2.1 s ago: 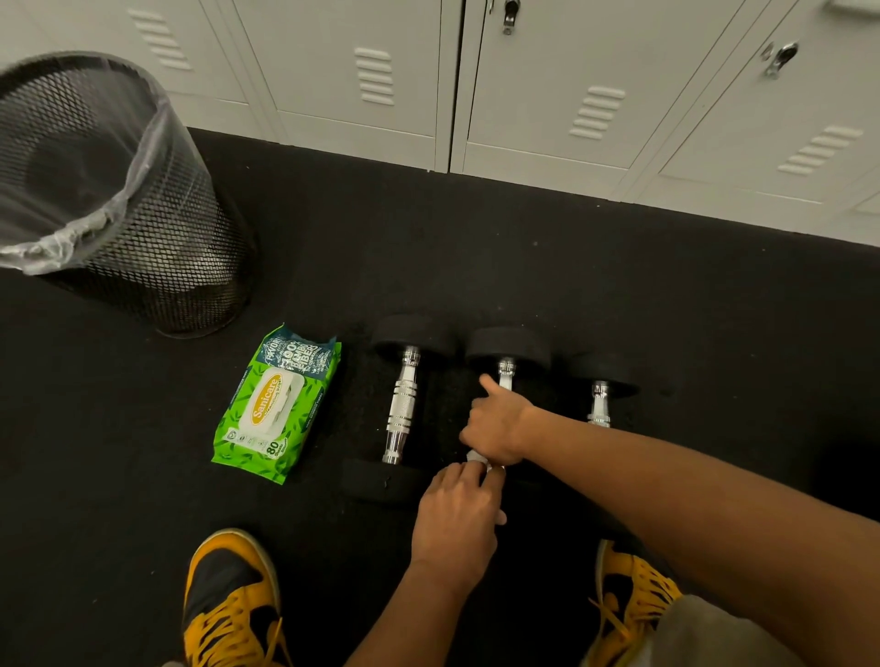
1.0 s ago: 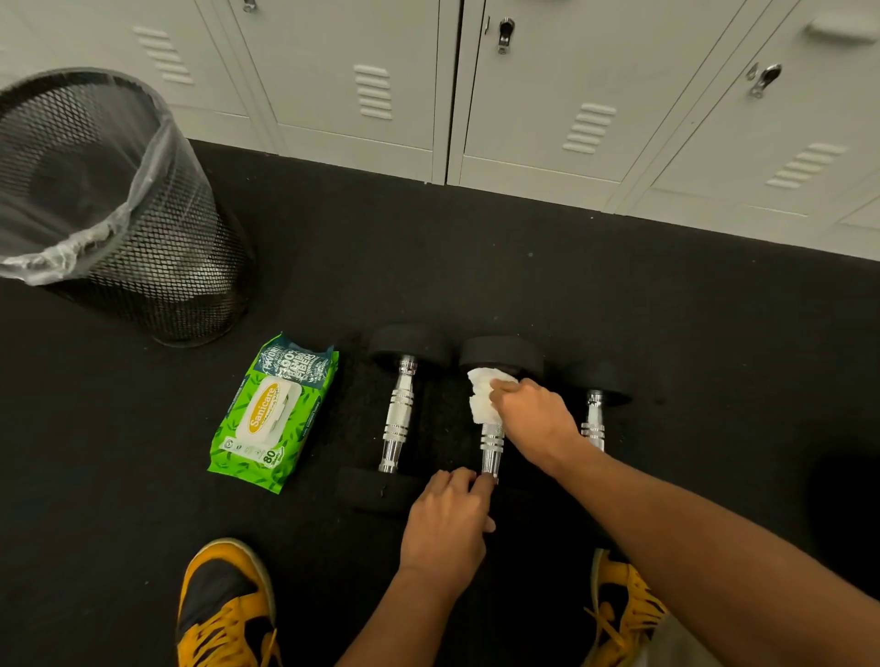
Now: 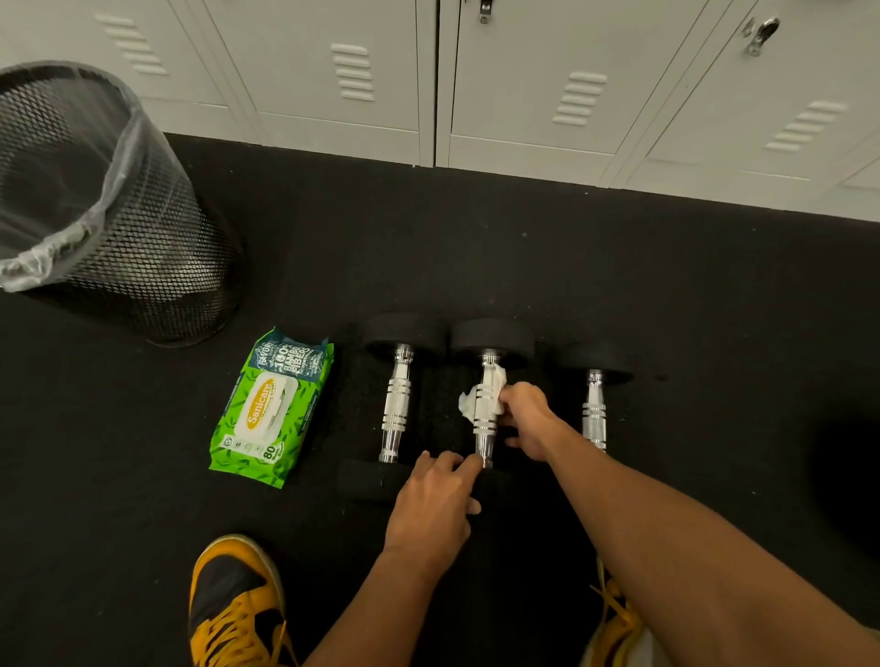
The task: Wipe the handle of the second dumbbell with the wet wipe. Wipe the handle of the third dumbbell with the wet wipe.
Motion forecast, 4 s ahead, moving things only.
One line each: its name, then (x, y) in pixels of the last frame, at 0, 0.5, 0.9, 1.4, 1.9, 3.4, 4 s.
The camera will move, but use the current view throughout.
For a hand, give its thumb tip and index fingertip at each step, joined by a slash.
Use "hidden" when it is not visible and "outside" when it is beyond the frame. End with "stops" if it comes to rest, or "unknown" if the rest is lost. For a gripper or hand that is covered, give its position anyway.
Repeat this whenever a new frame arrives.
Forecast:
white wet wipe: (483, 399) (484, 433) (487, 443) (476, 438) (476, 436) (606, 403) (600, 390)
left hand: (472, 496)/(481, 447) (473, 497)/(482, 448) (474, 497)/(480, 450) (471, 499)/(485, 449) (468, 490)/(482, 443) (602, 510)/(596, 465) (592, 548)/(611, 509)
right hand: (497, 402)/(481, 399) (495, 444)/(479, 449) (487, 445)/(481, 458) (480, 446)/(497, 439) (504, 438)/(501, 437) (613, 405)/(622, 430) (618, 388)/(616, 400)

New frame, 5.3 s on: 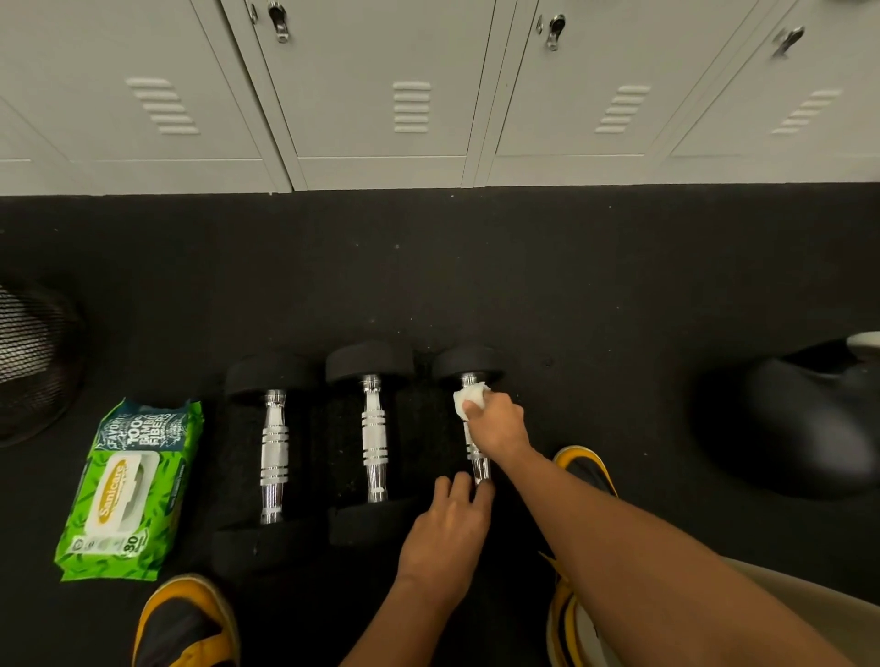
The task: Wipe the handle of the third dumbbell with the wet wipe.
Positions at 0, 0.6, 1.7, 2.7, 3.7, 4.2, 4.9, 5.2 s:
white wet wipe: (470, 400) (465, 429) (465, 464) (478, 404) (466, 407) (473, 444) (472, 397) (453, 391)
left hand: (470, 526)/(489, 472) (450, 525)/(470, 480) (448, 524)/(469, 468) (462, 524)/(479, 483) (459, 526)/(476, 473) (458, 526)/(476, 471) (461, 518)/(479, 476) (457, 557)/(475, 508)
right hand: (471, 400)/(477, 402) (461, 435)/(471, 435) (470, 471)/(486, 448) (479, 404)/(486, 413) (469, 429)/(473, 412) (480, 462)/(479, 445) (485, 401)/(480, 406) (474, 400)/(457, 382)

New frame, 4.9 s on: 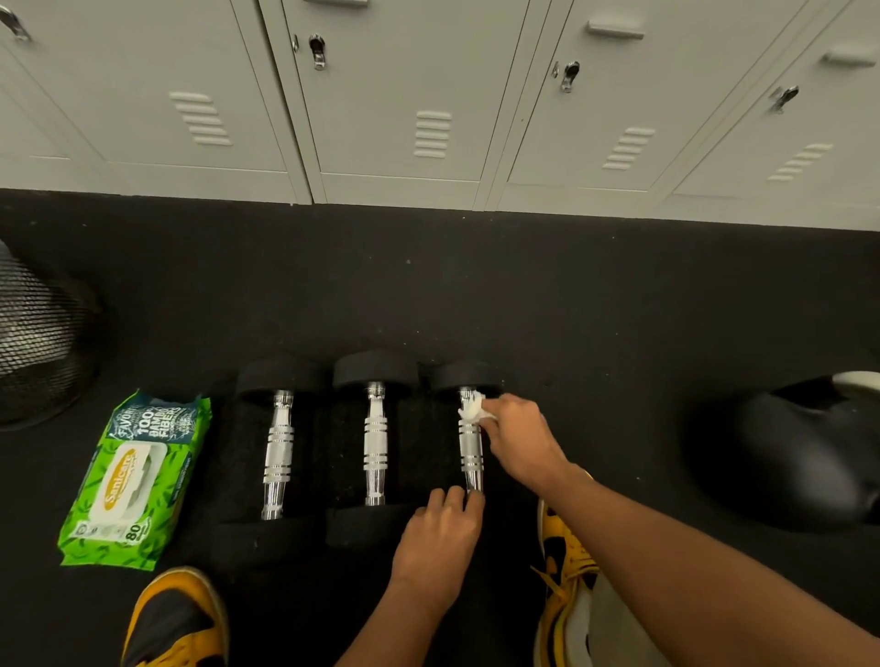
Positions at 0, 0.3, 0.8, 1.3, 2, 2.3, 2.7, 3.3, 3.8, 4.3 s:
white wet wipe: (474, 410) (456, 404) (454, 427) (457, 475) (460, 404) (451, 405) (456, 428) (467, 479) (462, 485) (472, 403)
left hand: (456, 527)/(477, 487) (451, 566)/(471, 519) (456, 547)/(475, 502) (452, 529)/(473, 478) (442, 542)/(462, 495) (444, 558)/(461, 507) (466, 538)/(480, 490) (479, 532)/(491, 488) (468, 537)/(480, 490) (458, 533)/(473, 482)
right hand: (486, 414)/(481, 419) (475, 414)/(460, 395) (474, 436)/(457, 418) (472, 486)/(458, 471) (475, 408)/(464, 393) (473, 413)/(456, 390) (477, 439)/(456, 417) (472, 479)/(467, 471) (477, 489)/(463, 490) (486, 404)/(478, 399)

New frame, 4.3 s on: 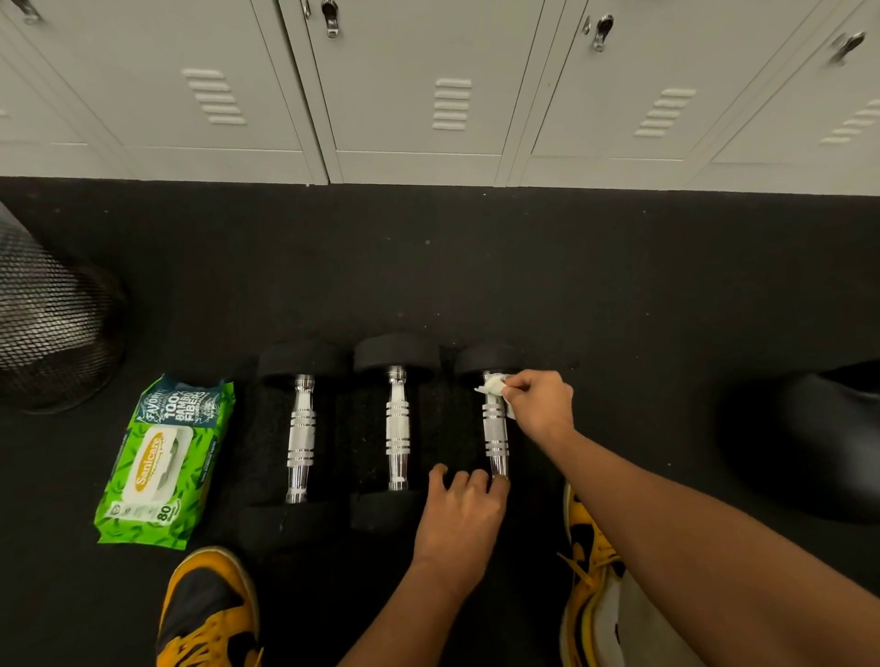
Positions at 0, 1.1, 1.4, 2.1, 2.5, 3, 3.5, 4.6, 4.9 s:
white wet wipe: (495, 386) (488, 470) (507, 430) (489, 410) (496, 444) (498, 470) (491, 393) (491, 450) (499, 463)
left hand: (482, 519)/(497, 467) (458, 523)/(481, 471) (454, 539)/(476, 488) (451, 533)/(471, 483) (450, 526)/(474, 473) (452, 517)/(478, 467) (440, 566)/(470, 502) (453, 516)/(476, 469) (452, 535)/(474, 482)
right hand: (510, 388)/(501, 383) (497, 479)/(501, 474) (512, 435)/(512, 428) (494, 423)/(495, 413) (506, 459)/(503, 448) (511, 476)/(502, 467) (496, 408)/(488, 388) (504, 457)/(489, 442) (508, 463)/(494, 462)

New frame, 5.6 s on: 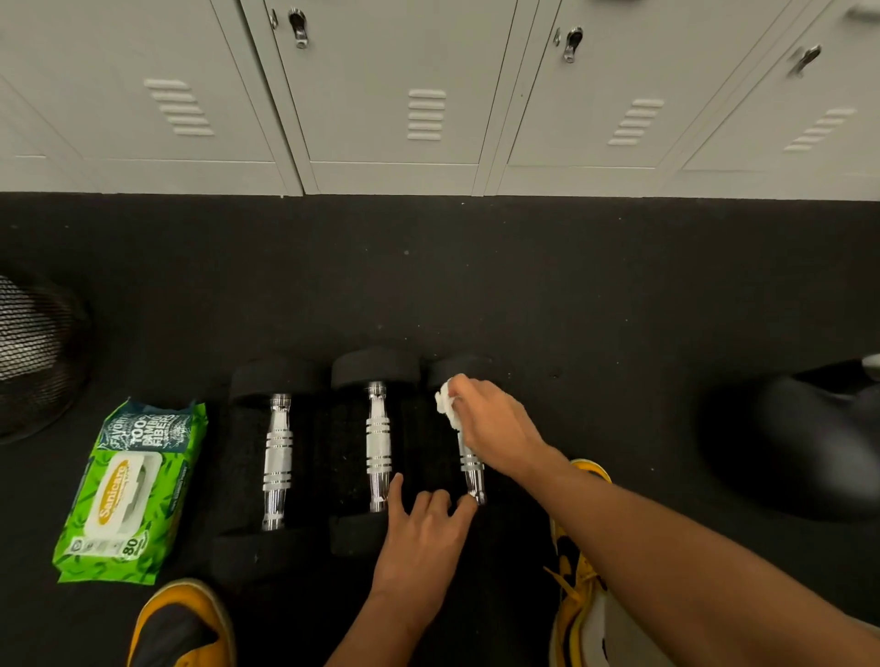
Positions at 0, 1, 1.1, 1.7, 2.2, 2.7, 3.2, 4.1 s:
white wet wipe: (447, 403) (439, 439) (439, 446) (442, 488) (441, 460) (443, 401) (454, 410) (459, 470)
left hand: (443, 547)/(462, 501) (453, 532)/(476, 480) (453, 530)/(475, 478) (455, 561)/(478, 501) (437, 568)/(461, 513) (440, 550)/(465, 493) (445, 534)/(469, 483) (437, 538)/(465, 484)
right hand: (457, 405)/(449, 395) (451, 437)/(422, 411) (452, 443)/(421, 416) (450, 488)/(439, 474) (448, 443)/(442, 448) (457, 407)/(439, 382) (475, 430)/(461, 407) (467, 470)/(456, 467)

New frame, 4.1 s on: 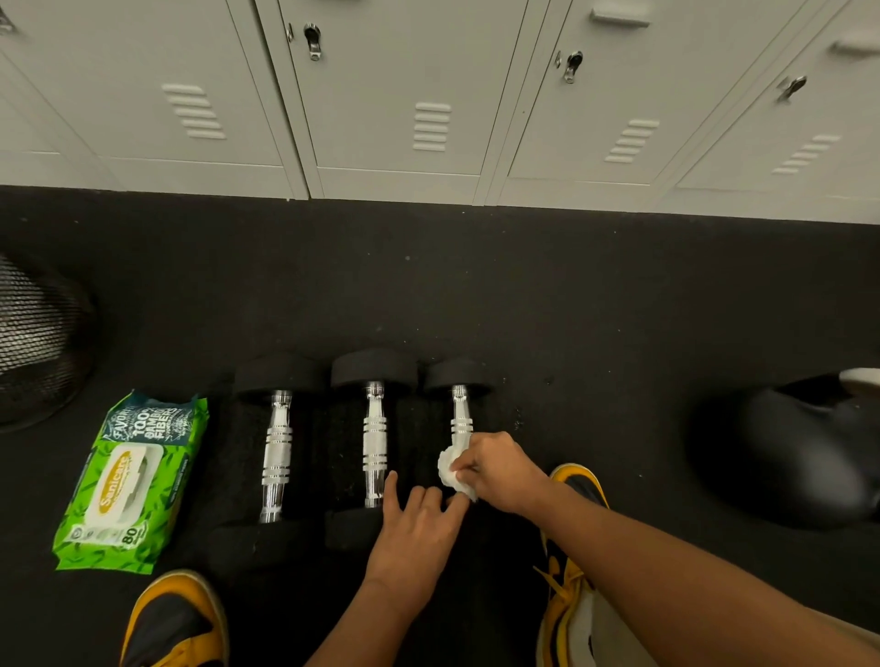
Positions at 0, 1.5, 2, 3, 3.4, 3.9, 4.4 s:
white wet wipe: (454, 470) (451, 422) (450, 434) (452, 447) (453, 454) (462, 487) (463, 407)
left hand: (431, 535)/(459, 484) (436, 527)/(458, 481) (436, 535)/(459, 486) (439, 529)/(459, 483) (438, 526)/(458, 480) (432, 541)/(451, 493) (418, 567)/(436, 513)
right hand: (461, 470)/(451, 467) (466, 426)/(457, 415) (465, 434)/(454, 430) (462, 449)/(454, 437) (463, 452)/(454, 445) (473, 487)/(458, 486) (469, 417)/(471, 403)

